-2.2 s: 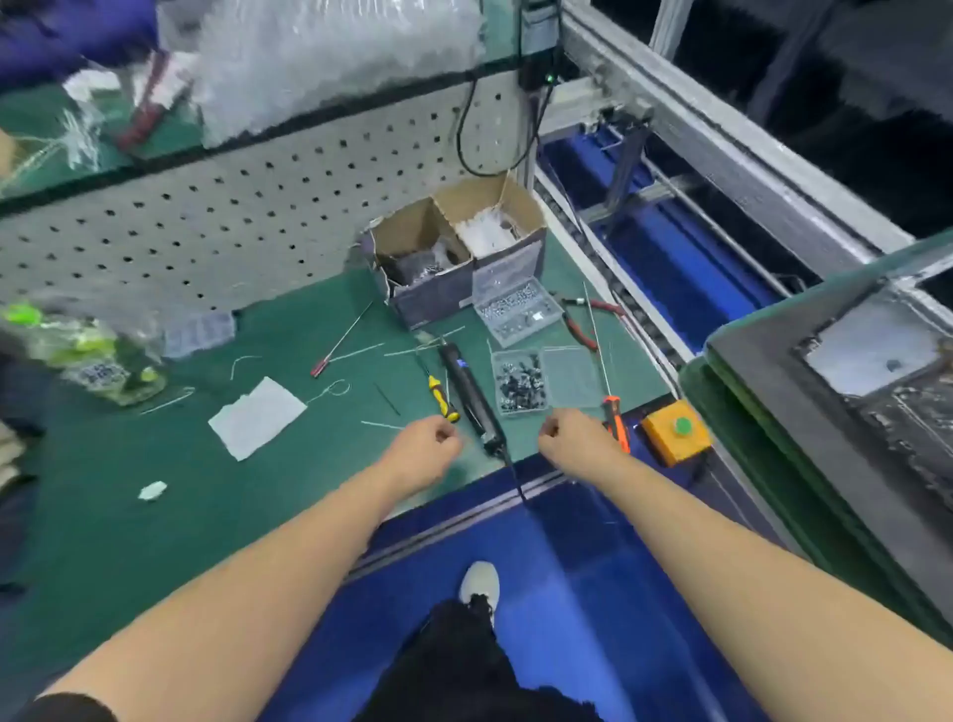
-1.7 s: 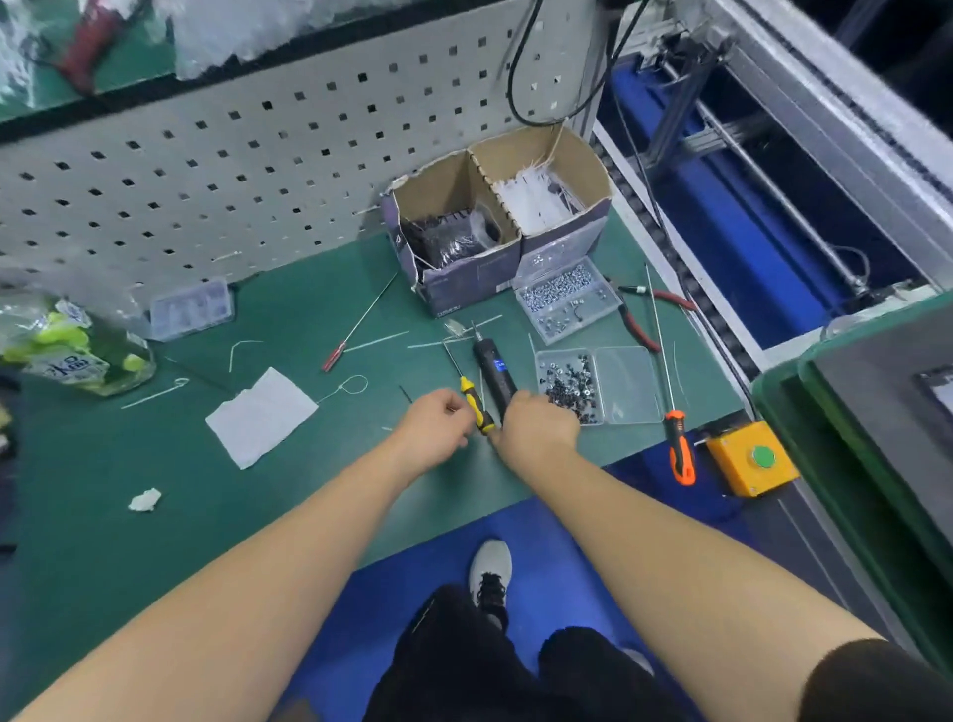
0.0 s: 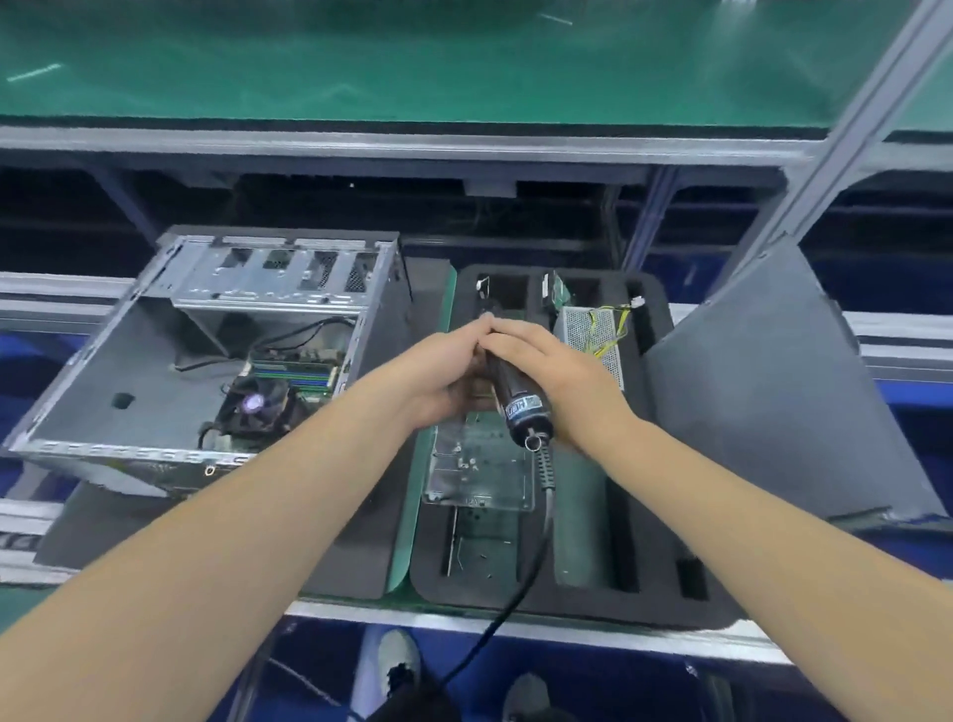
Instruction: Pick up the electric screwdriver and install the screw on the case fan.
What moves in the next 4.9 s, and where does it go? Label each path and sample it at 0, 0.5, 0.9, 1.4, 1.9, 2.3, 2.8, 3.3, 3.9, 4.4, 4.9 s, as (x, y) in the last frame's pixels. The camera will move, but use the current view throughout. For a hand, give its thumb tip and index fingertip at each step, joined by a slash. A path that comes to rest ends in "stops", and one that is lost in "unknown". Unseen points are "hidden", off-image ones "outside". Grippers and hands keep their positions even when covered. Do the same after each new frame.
black corded electric screwdriver: (515, 390) (546, 352) (570, 322) (598, 288) (498, 203) (277, 283) (34, 439) outside outside outside (210, 476)
black case fan: hidden (498, 323) (504, 337) (518, 284) (360, 178) (165, 305) (193, 417) (160, 459) (156, 467) (146, 469) hidden
left hand: (492, 317)/(513, 352) (495, 353)/(503, 366) (481, 338)/(494, 323) (488, 275)/(499, 271) (348, 106)/(342, 147) (166, 257)/(156, 259) (210, 436)/(231, 428) (194, 423)/(223, 444) (188, 435)/(200, 442) (187, 434)/(186, 446) (210, 422)/(224, 439)

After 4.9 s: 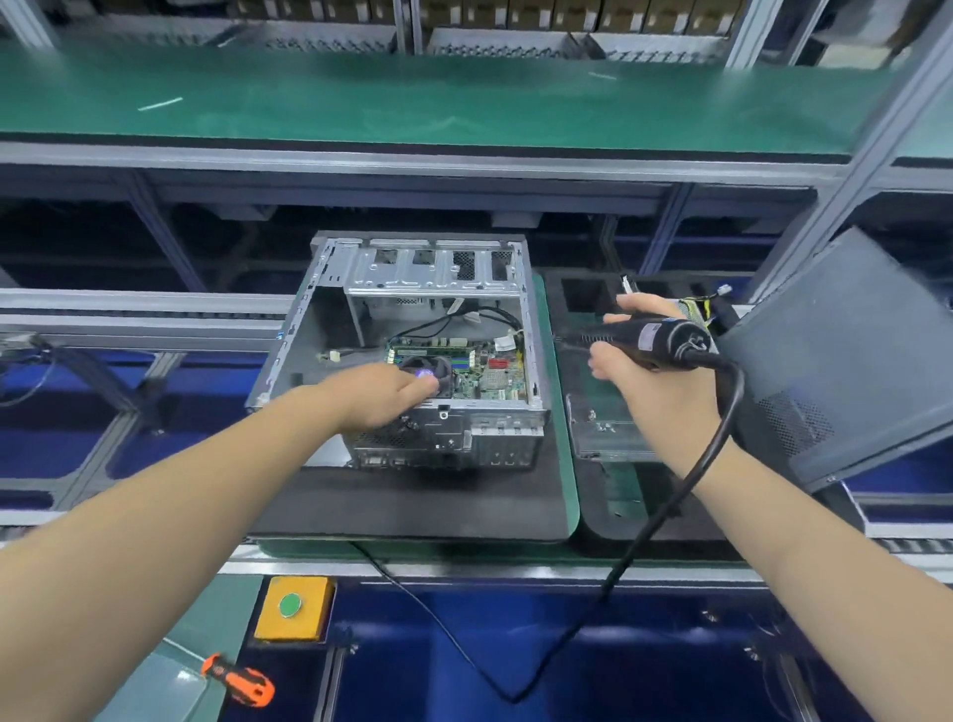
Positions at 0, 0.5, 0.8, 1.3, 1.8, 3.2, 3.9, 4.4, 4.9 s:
black corded electric screwdriver: (640, 339) (707, 332) (710, 318) (737, 341) (729, 367) (617, 211) (458, 253) (473, 227) (530, 220)
left hand: (436, 376)/(418, 403) (435, 377)/(401, 409) (431, 381)/(397, 412) (628, 408)/(626, 412) (591, 438)/(589, 433) (426, 246)/(417, 249) (331, 281)/(333, 273) (346, 268)/(353, 266) (391, 246)/(396, 259)
right hand: (595, 348)/(617, 303) (669, 344)/(688, 302) (678, 329)/(688, 290) (708, 353)/(722, 317) (703, 381)/(711, 344) (595, 222)/(602, 164) (438, 244)/(434, 224) (454, 215)/(445, 207) (514, 214)/(499, 202)

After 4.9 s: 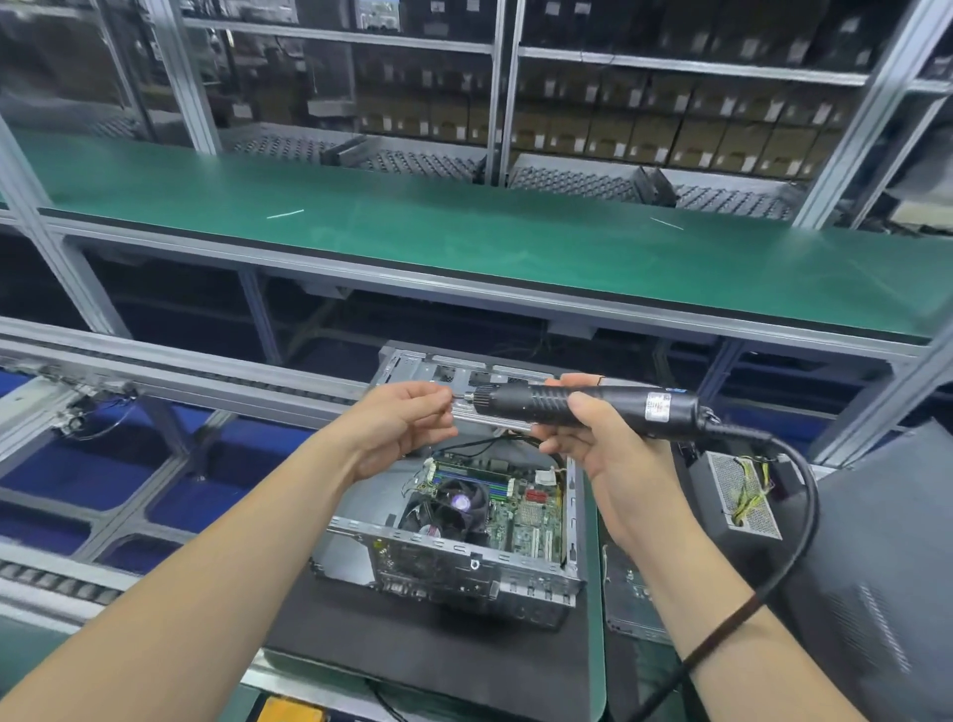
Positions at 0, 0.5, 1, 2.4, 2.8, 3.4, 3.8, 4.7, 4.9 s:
black corded electric screwdriver: (587, 406) (606, 411) (736, 441) (815, 528) (781, 449) (580, 412) (537, 424) (597, 444) (602, 453)
small metal screw: hidden hidden hidden hidden (601, 433) (440, 393) (416, 408) (456, 428) hidden
left hand: (453, 394)/(455, 403) (452, 386)/(471, 396) (569, 443)/(569, 447) (676, 572)/(671, 576) (594, 434)/(585, 432) (433, 393)/(445, 392) (409, 410)/(420, 412) (412, 393)/(454, 421) (433, 458)/(433, 467)
right hand: (572, 399)/(559, 383) (593, 400)/(578, 384) (718, 426)/(705, 410) (798, 521)/(788, 510) (764, 441)/(747, 429) (565, 402)/(553, 383) (519, 415)/(513, 394) (581, 430)/(572, 411) (587, 435)/(584, 411)

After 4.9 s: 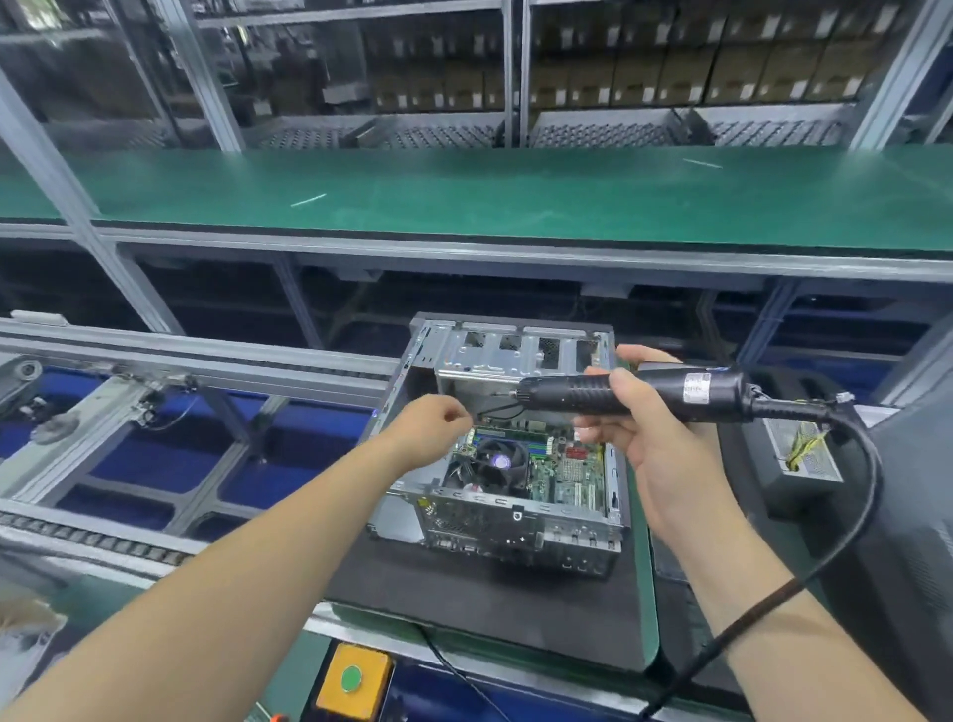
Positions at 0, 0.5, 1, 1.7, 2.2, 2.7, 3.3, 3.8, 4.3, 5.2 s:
black corded electric screwdriver: (633, 393) (611, 432) (617, 510) (607, 582) (574, 595) (528, 613) (514, 647) (513, 634) (519, 610) (522, 611)
black case fan: (474, 481) (476, 484) (460, 512) stops
left hand: (468, 419)/(469, 428) (502, 490)/(500, 480) (501, 479)/(489, 500) (495, 490)/(495, 493) (491, 492)/(487, 511) (489, 487)/(471, 495) (490, 482)/(504, 495) (487, 476)/(495, 495) (490, 444)/(489, 486) (489, 469)/(483, 481)
right hand: (615, 376)/(612, 355) (597, 410)/(605, 396) (588, 498)/(605, 462) (535, 583)/(574, 491) (558, 597)/(555, 531) (555, 573)/(525, 558) (515, 677)/(503, 598) (534, 688)/(497, 615) (543, 677)/(507, 615) (491, 591)/(513, 557)

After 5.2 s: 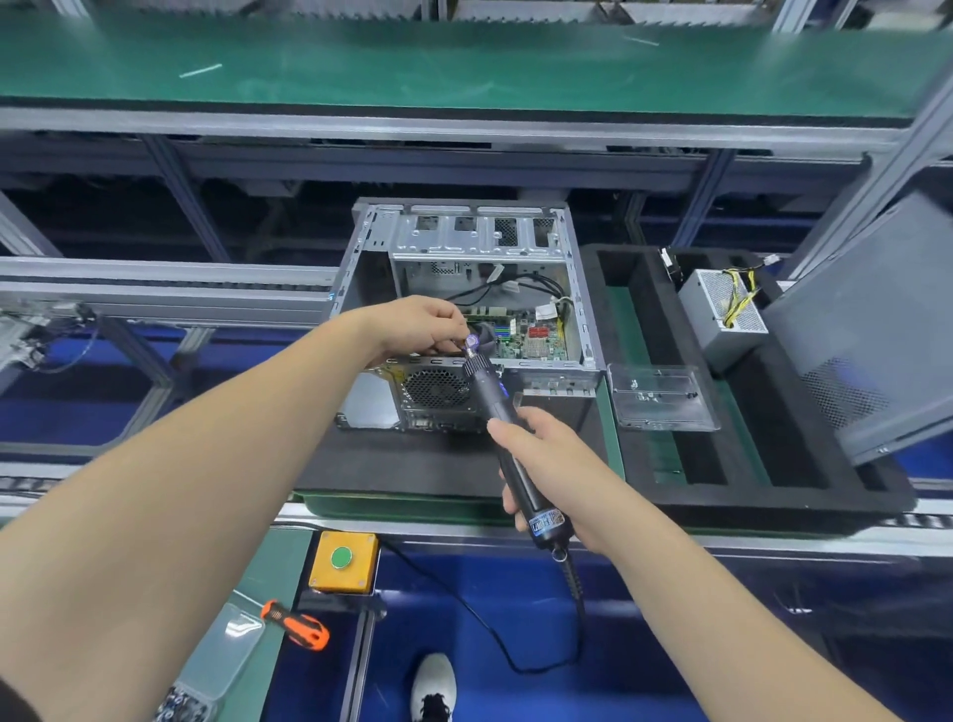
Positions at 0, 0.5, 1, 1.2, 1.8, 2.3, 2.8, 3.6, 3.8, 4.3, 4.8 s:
black corded electric screwdriver: (514, 447) (503, 465) (526, 495) (522, 509) (511, 509) (508, 509) (505, 507) (507, 499) (501, 496) (494, 497) (521, 500)
small metal screw: hidden (467, 356) (477, 363) (473, 385) (469, 386) (469, 384) (468, 383) (470, 380) (468, 379) hidden hidden
left hand: (463, 333)/(459, 343) (472, 346)/(459, 358) (455, 349)/(465, 364) (456, 350)/(467, 363) (458, 350)/(469, 361) (458, 349)/(467, 362) (470, 356)/(470, 364) (470, 357)/(469, 363) (471, 357)/(470, 363) (449, 371)/(469, 364) (471, 371)/(468, 353)
right hand: (486, 428)/(497, 407) (469, 480)/(491, 426) (502, 516)/(508, 466) (498, 529)/(504, 480) (483, 527)/(494, 478) (483, 521)/(494, 473) (482, 514)/(490, 477) (477, 507)/(490, 470) (470, 506)/(479, 468) (450, 518)/(471, 462) (495, 532)/(500, 465)

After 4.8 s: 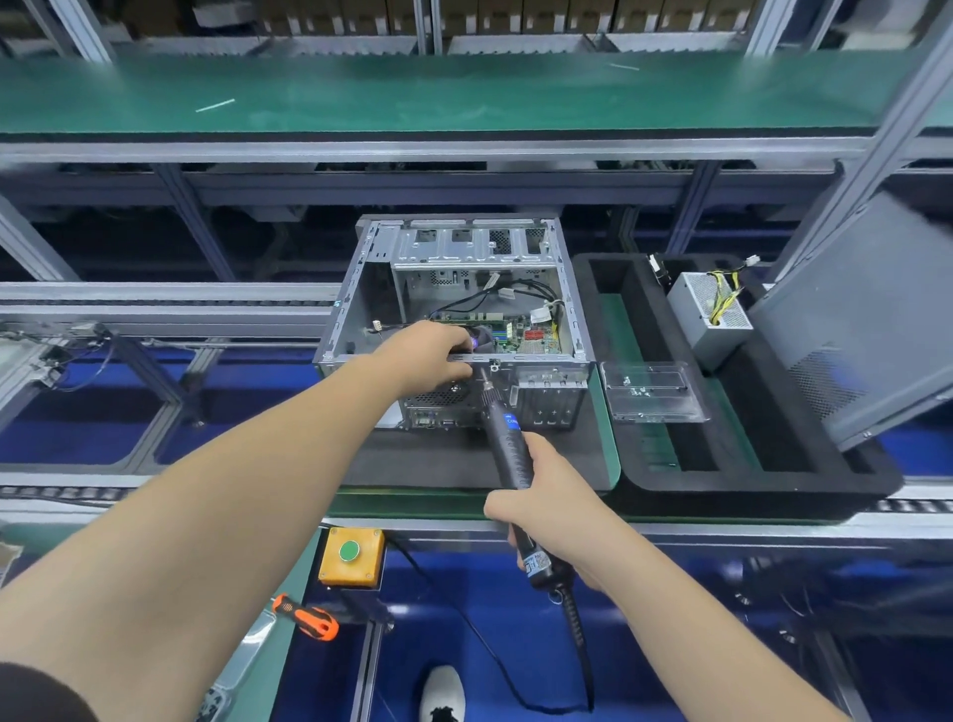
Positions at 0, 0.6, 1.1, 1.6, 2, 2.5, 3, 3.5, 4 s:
black corded electric screwdriver: (517, 476) (580, 384) (698, 339) (740, 358) (775, 371) (779, 371) (762, 374) (750, 376) (725, 383)
left hand: (469, 365)/(466, 350) (473, 367)/(458, 360) (588, 274)/(585, 290) (649, 352)/(653, 358) (678, 371)/(679, 377) (675, 382)/(674, 380) (634, 343)/(636, 352) (637, 367)/(638, 368) (637, 405)/(628, 398)
right hand: (493, 504)/(497, 447) (562, 426)/(559, 359) (686, 366)/(675, 320) (737, 388)/(714, 337) (768, 399)/(748, 353) (767, 393)/(751, 347) (748, 395)/(733, 351) (740, 397)/(724, 355) (716, 406)/(700, 360)

